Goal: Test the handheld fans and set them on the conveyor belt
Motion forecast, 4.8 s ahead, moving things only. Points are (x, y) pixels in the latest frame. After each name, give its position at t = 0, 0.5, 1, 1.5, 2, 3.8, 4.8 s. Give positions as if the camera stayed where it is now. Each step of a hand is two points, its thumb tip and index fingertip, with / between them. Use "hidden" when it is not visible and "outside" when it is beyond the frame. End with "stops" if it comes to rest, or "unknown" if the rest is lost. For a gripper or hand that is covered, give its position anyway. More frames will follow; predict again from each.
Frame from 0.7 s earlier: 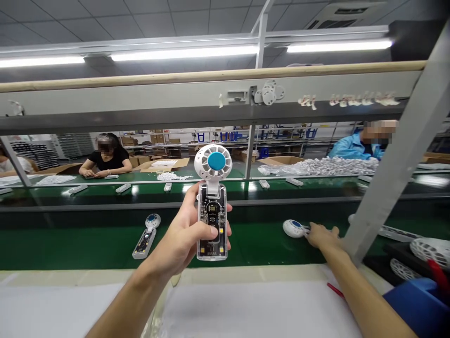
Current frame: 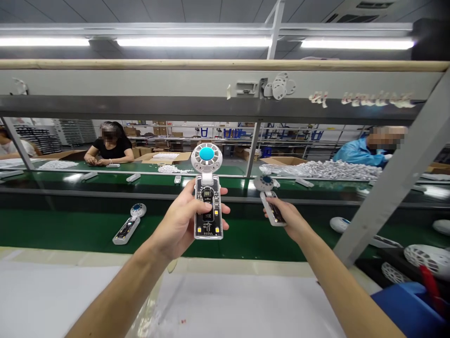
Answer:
white handheld fan with blue center: (207, 192) (208, 194) (217, 194) (224, 197) (233, 200) (161, 202) (186, 226)
white handheld fan with blue center: (271, 202) (263, 196) (265, 199) (271, 201) (277, 201) (377, 209) (278, 231)
left hand: (216, 205)/(217, 186) (223, 208)/(214, 183) (224, 213)/(216, 182) (226, 214)/(218, 185) (232, 223)/(223, 188) (193, 192)/(185, 197) (191, 215)/(186, 216)
right hand: (268, 201)/(267, 206) (255, 209)/(259, 192) (254, 216)/(255, 184) (258, 218)/(257, 187) (261, 217)/(256, 193) (337, 198)/(342, 201) (270, 221)/(273, 230)

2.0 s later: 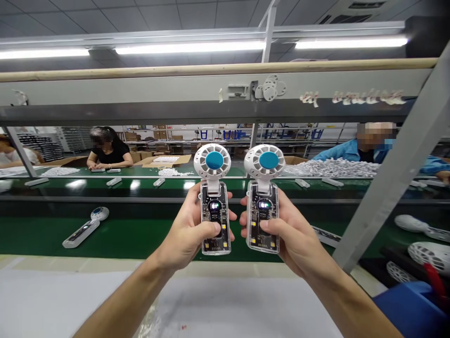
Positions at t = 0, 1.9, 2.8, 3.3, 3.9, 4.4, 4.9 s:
white handheld fan with blue center: (214, 200) (151, 204) (185, 228) (175, 230) (158, 236) stops
white handheld fan with blue center: (264, 200) (369, 205) (277, 232) (270, 231) (254, 234) stops
white handheld fan with blue center: (325, 236) (325, 236) (325, 236) (325, 236) (224, 237) (210, 215) (190, 199)
white handheld fan with blue center: (423, 229) (423, 229) (423, 229) (423, 229) (423, 229) (423, 229) (304, 230)
left hand: (227, 223)/(218, 189) (187, 194)/(179, 199) (191, 218)/(185, 218) (182, 217)/(173, 208) (222, 233)/(215, 243) (208, 207)/(207, 205) (194, 197)/(196, 190)
right hand: (257, 217)/(251, 193) (329, 196)/(335, 199) (271, 222)/(274, 231) (266, 225)/(271, 230) (228, 245)/(233, 242) (264, 214)/(263, 205) (308, 238)/(314, 225)

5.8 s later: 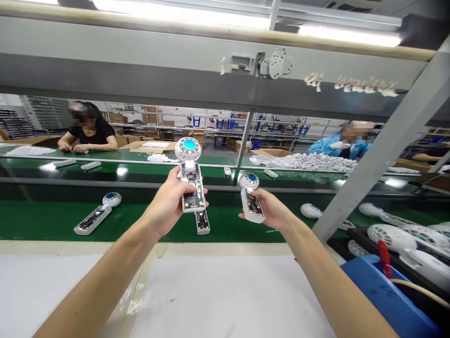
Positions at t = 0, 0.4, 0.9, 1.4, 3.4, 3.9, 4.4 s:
white handheld fan with blue center: (191, 176) (201, 182) (208, 179) (211, 181) (158, 188) (191, 190) (191, 200)
white handheld fan with blue center: (250, 198) (240, 202) (252, 187) (252, 188) hidden (286, 190) (267, 202)
left hand: (196, 186)/(192, 167) (207, 194)/(200, 171) (216, 199)/(205, 166) (220, 204)/(209, 169) (184, 175)/(178, 178) (205, 189)/(197, 183) (205, 204)/(200, 197)
right hand: (249, 194)/(246, 195) (238, 209)/(229, 190) (242, 203)/(252, 165) (243, 204)/(250, 164) unknown

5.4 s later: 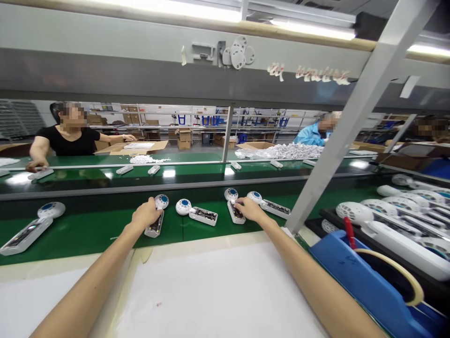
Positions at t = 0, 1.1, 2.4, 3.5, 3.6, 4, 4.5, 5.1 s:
white handheld fan with blue center: (157, 216) (24, 230) stops
white handheld fan with blue center: (235, 207) (29, 218) stops
white handheld fan with blue center: (197, 212) (176, 213) (180, 177) (185, 180) (185, 180) (184, 180) (183, 181) (181, 186)
white handheld fan with blue center: (269, 205) (237, 198) hidden hidden hidden (193, 186) (198, 188) (209, 183)
left hand: (161, 210)/(155, 205) (187, 212)/(181, 210) (187, 187)/(173, 165) (195, 197)/(179, 163) (195, 199)/(178, 163) (194, 195)/(177, 163) (195, 198)/(179, 165) (194, 194)/(181, 171)
right hand: (235, 204)/(234, 204) (243, 210)/(247, 206) (219, 196)/(225, 178) (217, 204)/(219, 170) (217, 206)/(219, 171) (219, 201)/(220, 173) (218, 203)/(218, 174) (220, 198)/(225, 172)

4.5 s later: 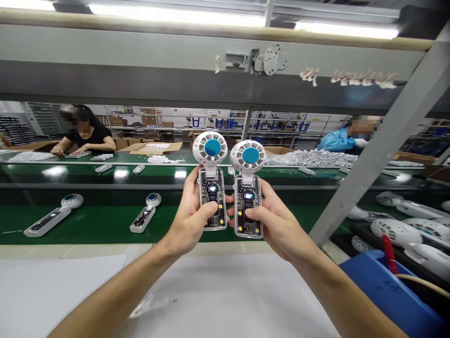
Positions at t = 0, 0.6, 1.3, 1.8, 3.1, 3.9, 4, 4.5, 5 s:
white handheld fan with blue center: (212, 183) (210, 187) (168, 186) hidden (169, 220) (149, 221) stops
white handheld fan with blue center: (248, 191) (254, 187) (260, 193) (264, 196) (211, 216) stops
white handheld fan with blue center: hidden hidden hidden (315, 213) (315, 213) (274, 207) (267, 205) hidden hidden
left hand: (222, 200)/(203, 167) (221, 196)/(205, 173) (188, 176)/(181, 180) unknown

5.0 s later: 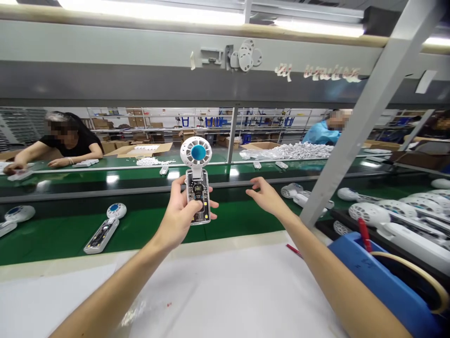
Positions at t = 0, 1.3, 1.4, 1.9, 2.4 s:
white handheld fan with blue center: (306, 201) (277, 200) (277, 202) (269, 205) (245, 210)
left hand: (205, 198)/(194, 179) (204, 198)/(189, 171) stops
right hand: (247, 190)/(251, 184) (269, 205)/(279, 195) (269, 205)/(281, 196) (264, 209)/(270, 206) (244, 215)/(249, 211)

